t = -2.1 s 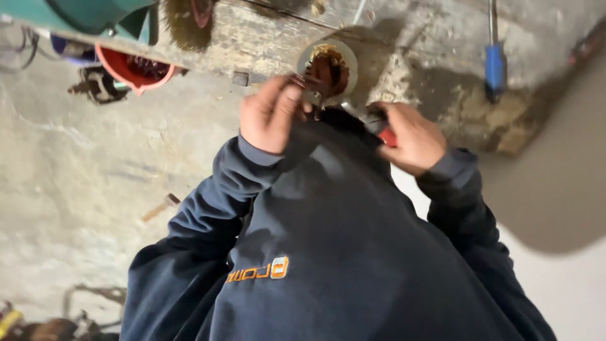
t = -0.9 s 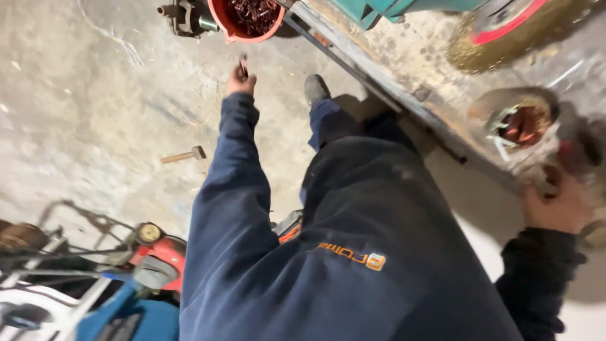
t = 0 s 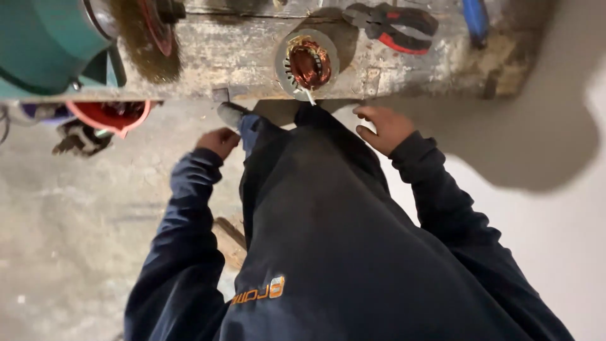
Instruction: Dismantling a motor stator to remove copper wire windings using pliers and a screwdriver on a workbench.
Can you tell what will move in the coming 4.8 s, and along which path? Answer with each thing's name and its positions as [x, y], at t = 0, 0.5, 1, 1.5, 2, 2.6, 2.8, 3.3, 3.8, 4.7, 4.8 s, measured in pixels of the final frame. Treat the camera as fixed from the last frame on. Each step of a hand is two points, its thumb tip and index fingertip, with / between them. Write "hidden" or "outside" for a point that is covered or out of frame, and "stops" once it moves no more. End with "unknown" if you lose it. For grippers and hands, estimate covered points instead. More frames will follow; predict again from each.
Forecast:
motor stator with copper windings: [307, 63] [307, 63] [307, 63] [307, 63] [307, 63] [307, 63] [307, 63] [322, 43] [330, 40] [345, 38] [346, 38]
left hand: [240, 139]/[238, 137] [339, 81]/[329, 43] [323, 53]/[324, 44] [304, 53]/[314, 42] [376, 38]/[362, 46] [364, 52]/[352, 62] [342, 64]/[335, 65] [335, 74]/[329, 62] [330, 77]/[327, 63] [358, 56]/[358, 45] [362, 57]/[364, 45]
right hand: [360, 130]/[358, 113] [386, 109]/[376, 98] [414, 95]/[407, 83] [398, 97]/[390, 83] [383, 100]/[376, 88] [379, 104]/[372, 88] [386, 89]/[383, 77] [346, 55]/[356, 40] [342, 58]/[343, 40] [390, 72]/[392, 60] [389, 67]/[391, 55]

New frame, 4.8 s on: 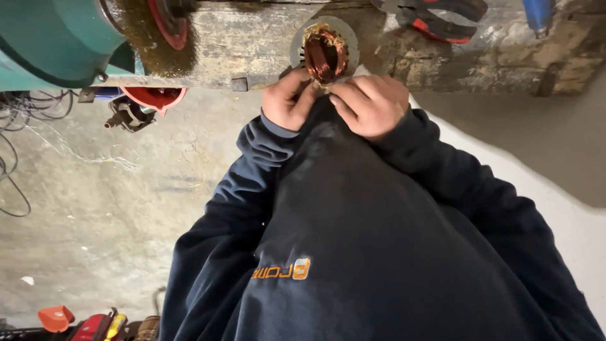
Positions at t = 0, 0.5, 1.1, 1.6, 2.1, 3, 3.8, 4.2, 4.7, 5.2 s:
motor stator with copper windings: [324, 53] [333, 51] [328, 41] [334, 34] [328, 38] [334, 19] [336, 10] [328, 12] [329, 13] [340, 14]
left hand: [313, 83]/[314, 72] [316, 85]/[315, 80] [298, 69]/[300, 65] [300, 63]/[309, 42] [313, 52]/[317, 34] [295, 40]/[309, 30] [295, 42]/[306, 25] [293, 54]/[299, 31] [290, 46]/[296, 34] [290, 75]/[302, 40]
right hand: [334, 99]/[333, 88] [334, 96]/[332, 90] [319, 87]/[324, 77] [320, 81]/[319, 49] [314, 83]/[325, 46] [309, 81]/[317, 39] [307, 79]/[323, 30] [312, 75]/[321, 40] [309, 76]/[315, 42] [316, 62]/[324, 47]

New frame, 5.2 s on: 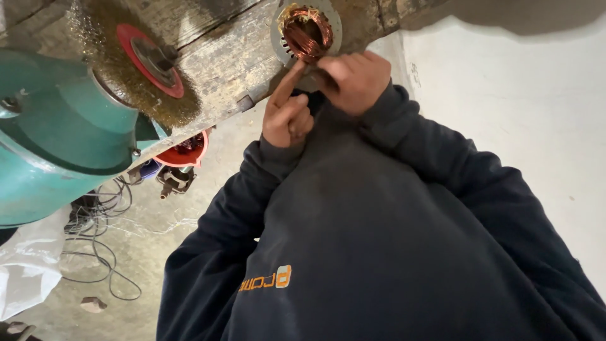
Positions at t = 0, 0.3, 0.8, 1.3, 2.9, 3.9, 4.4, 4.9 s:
motor stator with copper windings: [306, 32] [308, 30] [309, 38] [308, 40] [320, 33] [340, 51] [350, 54] [360, 57]
left hand: [301, 97]/[303, 63] [306, 104]/[306, 60] [307, 69]/[302, 56] [301, 76]/[304, 65] [305, 64]/[306, 52] [289, 59]/[287, 59] unknown
right hand: [320, 76]/[321, 60] [320, 59]/[328, 53] [316, 64]/[325, 58] [317, 71]/[319, 64] [330, 77]/[317, 61] [325, 79]/[348, 53] [337, 70]/[344, 75] [430, 109]/[436, 108]

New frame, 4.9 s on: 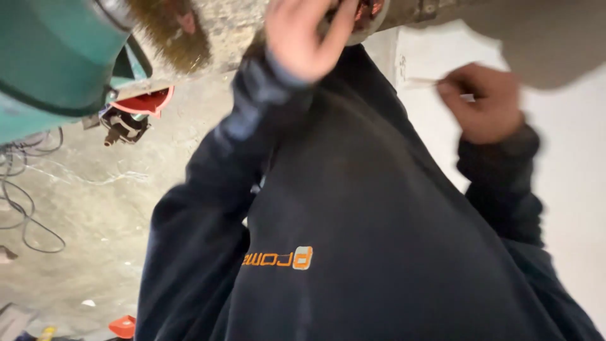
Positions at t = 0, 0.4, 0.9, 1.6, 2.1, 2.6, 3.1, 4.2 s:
motor stator with copper windings: [365, 17] outside outside outside outside outside outside outside
short white wire sleeve: [423, 82] [380, 75] outside [208, 81] [104, 33] hidden hidden hidden
left hand: [350, 1]/outside [360, 79]/[368, 66] [431, 14]/[426, 9] [209, 82]/[212, 81] [76, 60]/[66, 27] [76, 37]/[88, 43] [270, 46]/[269, 45] outside
right hand: [443, 88]/[447, 88] [386, 80]/[388, 72] outside outside outside outside [320, 32]/[315, 17] outside

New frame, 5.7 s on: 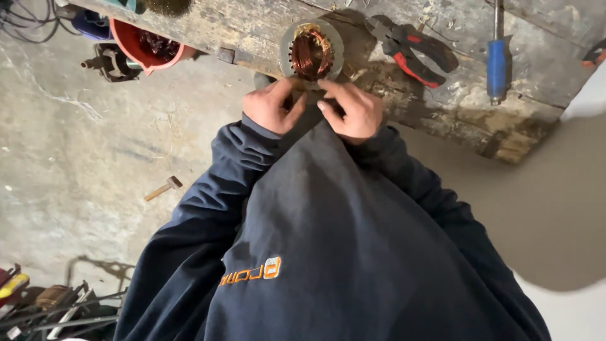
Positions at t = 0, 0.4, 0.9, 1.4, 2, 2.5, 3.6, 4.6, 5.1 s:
motor stator with copper windings: [312, 53] [312, 53] [312, 53] [312, 53] [296, 57] [296, 64] [328, 57] [338, 55] [350, 63]
red and black pliers: [411, 50] [411, 50] [411, 50] [411, 50] [411, 50] [411, 50] hidden hidden [437, 53]
left hand: [304, 95]/[301, 85] [306, 104]/[302, 99] [303, 97]/[306, 107] [256, 50]/[250, 46] [299, 62]/[297, 29] [291, 65]/[296, 40] [305, 52]/[300, 37] [329, 53]/[333, 37] [335, 59]/[347, 48]
right hand: [321, 100]/[322, 84] [316, 90]/[329, 87] [290, 119]/[298, 117] [331, 72]/[338, 69] [306, 41]/[319, 46] [309, 32]/[317, 27] [351, 44]/[349, 45] [349, 46]/[344, 34] [418, 63]/[429, 49]

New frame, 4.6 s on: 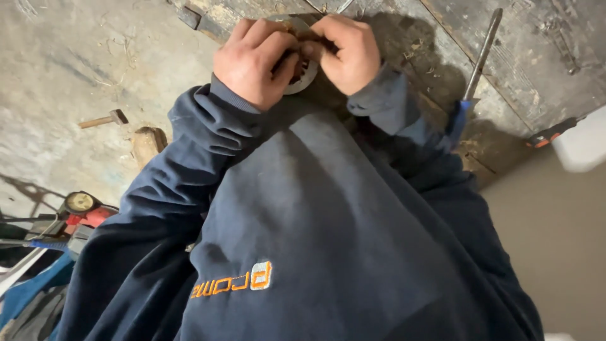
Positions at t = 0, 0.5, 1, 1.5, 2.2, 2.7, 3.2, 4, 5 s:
motor stator with copper windings: [295, 61] [300, 70] [290, 70] [283, 61] [282, 63] [284, 59] [283, 62] [287, 58] [318, 55]
red and black pliers: hidden [394, 84] [360, 87] [331, 89] [310, 95] [318, 98] [319, 96] [319, 89] [375, 77]
left hand: [288, 54]/[293, 40] [294, 61]/[308, 54] [298, 45]/[305, 44] [290, 31]/[294, 33] [291, 30]/[295, 32] [280, 38]/[303, 21] [279, 43]/[299, 26] [277, 43]/[299, 29] [320, 41]/[330, 30]
right hand: [313, 49]/[309, 36] [379, 84]/[392, 73] unknown

